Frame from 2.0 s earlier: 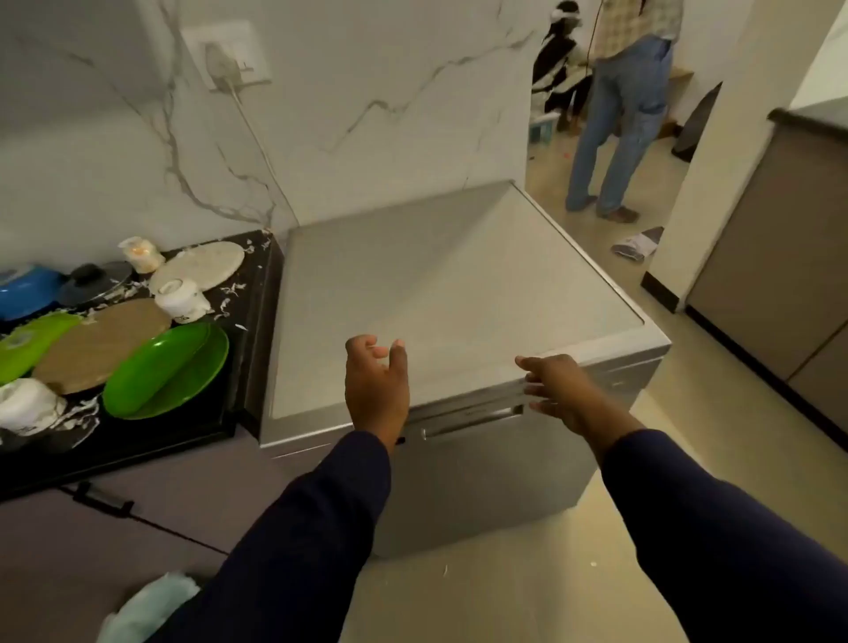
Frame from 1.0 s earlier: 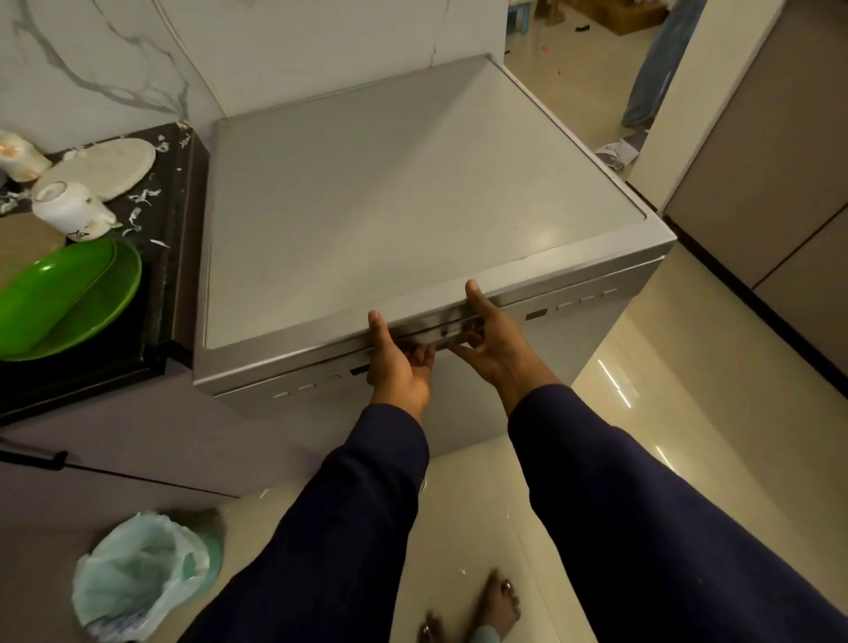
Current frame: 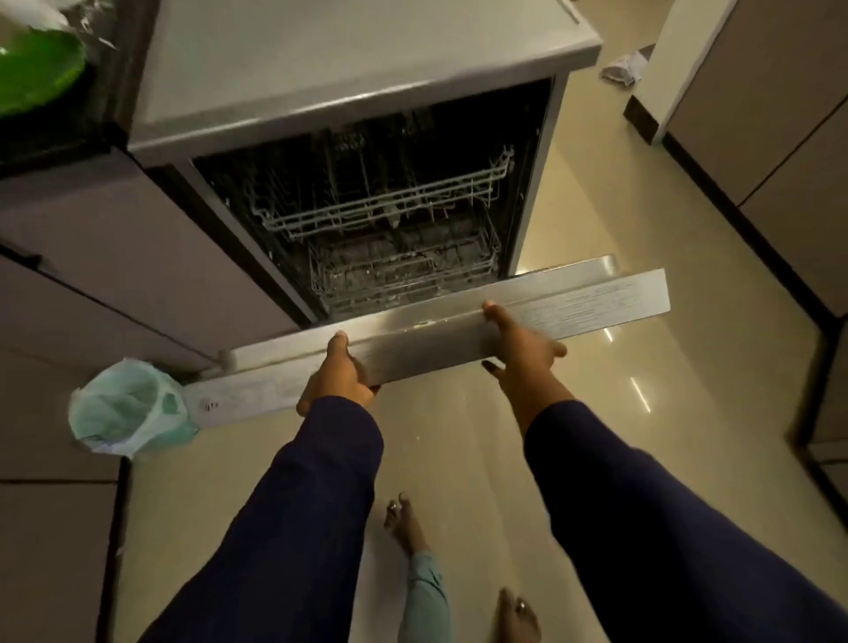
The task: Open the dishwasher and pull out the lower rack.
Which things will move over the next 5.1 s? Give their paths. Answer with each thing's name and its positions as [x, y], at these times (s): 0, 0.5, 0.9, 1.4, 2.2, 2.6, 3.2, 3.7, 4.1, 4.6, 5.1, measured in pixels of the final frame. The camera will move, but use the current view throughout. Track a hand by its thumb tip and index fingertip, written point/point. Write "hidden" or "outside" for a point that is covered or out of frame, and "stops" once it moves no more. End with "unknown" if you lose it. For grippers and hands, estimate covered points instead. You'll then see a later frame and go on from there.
stainless steel dishwasher door: [431, 338] [441, 410] [446, 418] [452, 423] [452, 419] [446, 426] stops
lower wire dishwasher rack: [404, 265] [404, 265] [404, 265] [404, 265] [404, 265] [404, 265] [404, 265] [404, 265] [404, 265] [404, 265] [402, 246]
left hand: [350, 324]/[341, 353] [369, 463]/[373, 477] [404, 513]/[324, 516] [458, 543]/[420, 500] [451, 551]/[429, 518] [434, 527]/[409, 494] [323, 398]/[279, 343] [175, 329]/[171, 274] [244, 287]/[240, 234] [349, 281]/[352, 242] [357, 266]/[357, 231]
right hand: [481, 305]/[530, 332] [503, 448]/[564, 396] [493, 483]/[500, 467] [496, 527]/[499, 485] [493, 545]/[497, 501] [488, 536]/[496, 495] [414, 403]/[442, 342] [273, 333]/[328, 297] [303, 302]/[347, 277] [379, 289]/[392, 261] [391, 277]/[393, 262]

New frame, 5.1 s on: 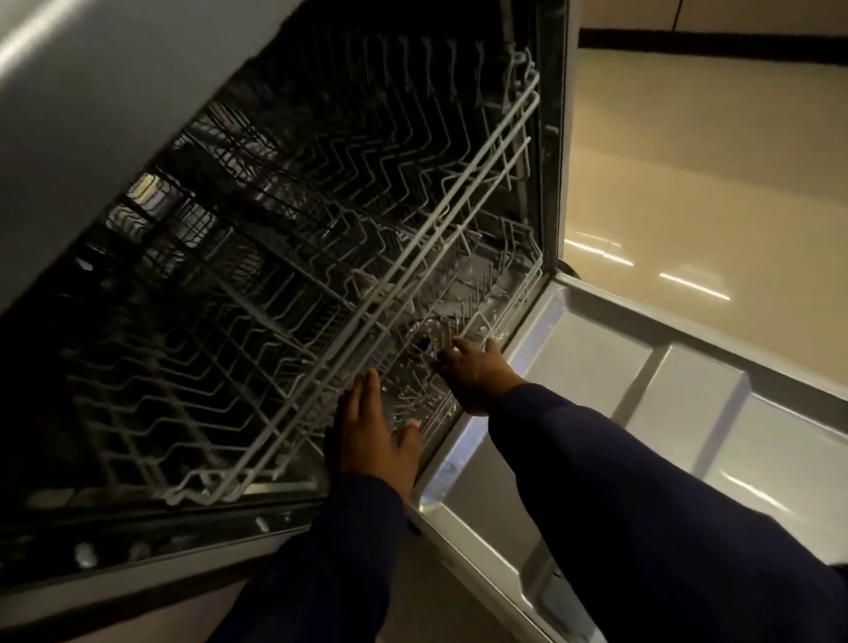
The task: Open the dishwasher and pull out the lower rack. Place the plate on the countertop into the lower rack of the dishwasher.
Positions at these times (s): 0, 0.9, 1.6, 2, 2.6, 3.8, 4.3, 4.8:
lower wire dishwasher rack: [404, 325] [495, 393] [578, 444] [585, 449] [575, 440] stops
left hand: [410, 415]/[363, 361] [494, 485]/[438, 426] [543, 539]/[482, 467] [537, 549]/[474, 467] outside/[114, 429] unknown
right hand: [449, 379]/[429, 355] [627, 501]/[616, 482] [805, 641]/[799, 606] [776, 612]/[740, 562] [564, 600]/[522, 390] unknown

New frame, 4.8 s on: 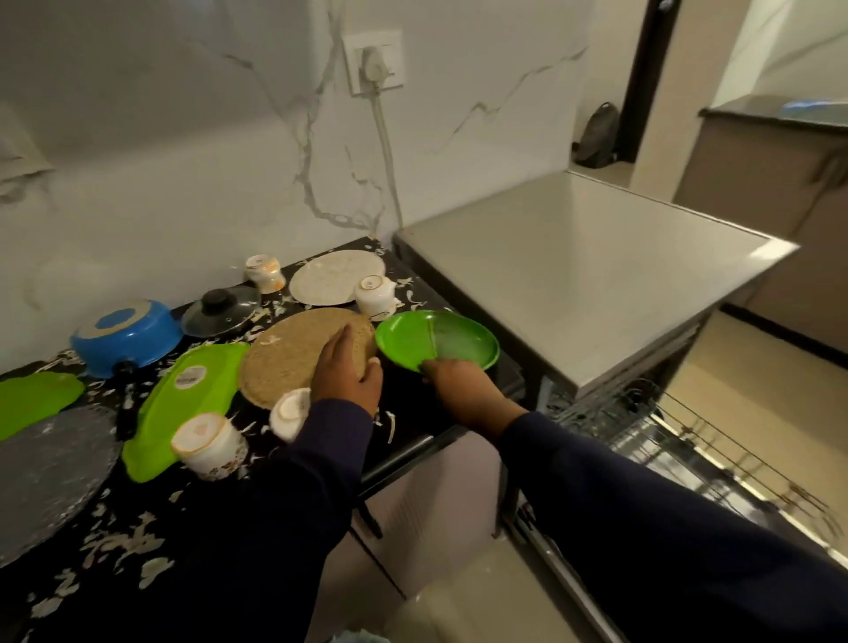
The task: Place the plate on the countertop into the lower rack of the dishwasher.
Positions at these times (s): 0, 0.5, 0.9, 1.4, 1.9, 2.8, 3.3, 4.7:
round green plastic plate: [437, 342] [635, 324] outside [841, 443] [797, 468] [811, 481] [797, 483] [805, 486]
left hand: [369, 357]/[343, 320] [558, 341]/[557, 323] [766, 370]/[760, 363] [739, 432]/[741, 425] [718, 474]/[730, 463] [700, 475]/[707, 469] [705, 482]/[723, 472] [705, 487]/[710, 483]
right hand: [429, 376]/[427, 372] [659, 278]/[647, 279] outside outside/[843, 432] [810, 463]/[806, 464] [817, 461]/[814, 462] [801, 459]/[798, 458] [804, 463]/[800, 460]

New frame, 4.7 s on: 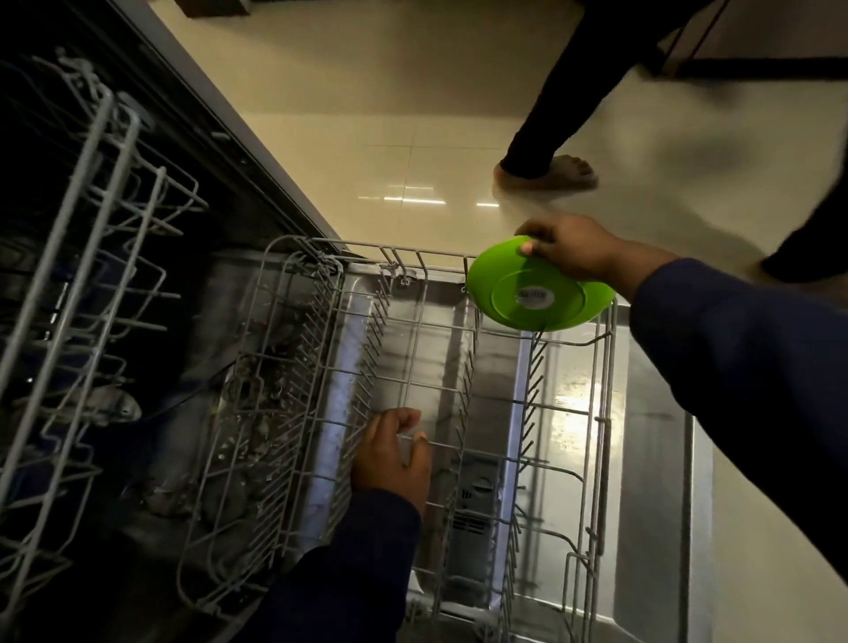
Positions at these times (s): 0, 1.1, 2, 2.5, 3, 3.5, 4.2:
round green plastic plate: [539, 284] [538, 284] [548, 305] [502, 361] stops
left hand: [417, 434]/[420, 416] [419, 424]/[419, 405] [356, 456]/[332, 379] unknown
right hand: [521, 241]/[516, 230] [530, 275]/[539, 223] [531, 320]/[565, 253] unknown

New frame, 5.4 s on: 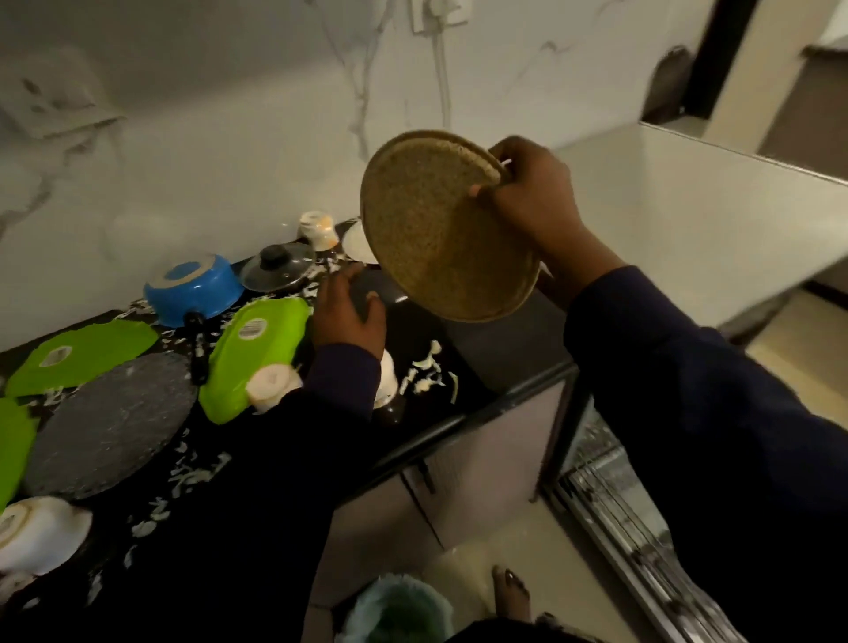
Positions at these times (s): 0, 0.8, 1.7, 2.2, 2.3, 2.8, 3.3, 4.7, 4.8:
tan speckled plate: [450, 227] outside [646, 451] [630, 461] stops
left hand: [370, 291]/[356, 266] [786, 370]/[794, 366] [633, 447]/[633, 443] [620, 444]/[621, 440] [617, 442]/[619, 439] [630, 441]/[628, 435] [755, 384]/[742, 367] outside outside
right hand: [473, 179]/[479, 160] outside [658, 454]/[656, 442] [627, 453]/[623, 445] [620, 456]/[617, 446] [637, 466]/[644, 451] [756, 362]/[748, 372] [143, 414]/[156, 410] [136, 400]/[155, 386]

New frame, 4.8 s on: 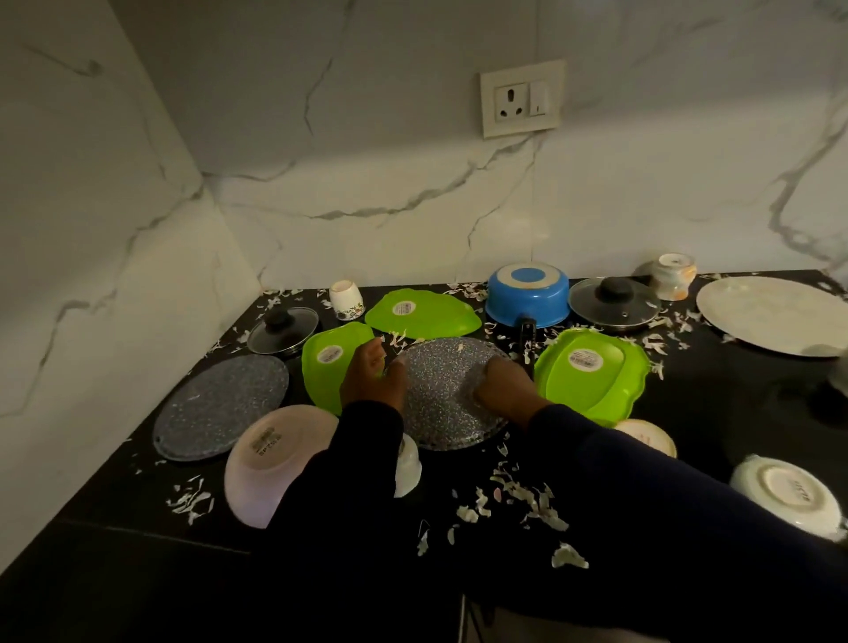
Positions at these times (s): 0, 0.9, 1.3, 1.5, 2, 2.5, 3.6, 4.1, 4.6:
grey speckled plate: [448, 392] [442, 393] [456, 335] [485, 321] [647, 381] hidden outside outside outside
left hand: [398, 359]/[380, 344] [377, 355]/[362, 341] [388, 340]/[373, 322] [403, 336]/[386, 315] [549, 335]/[539, 307] outside outside outside outside
right hand: [480, 386]/[489, 377] [460, 352]/[484, 348] [473, 272]/[473, 267] [480, 259]/[473, 244] [655, 289]/[650, 239] unknown

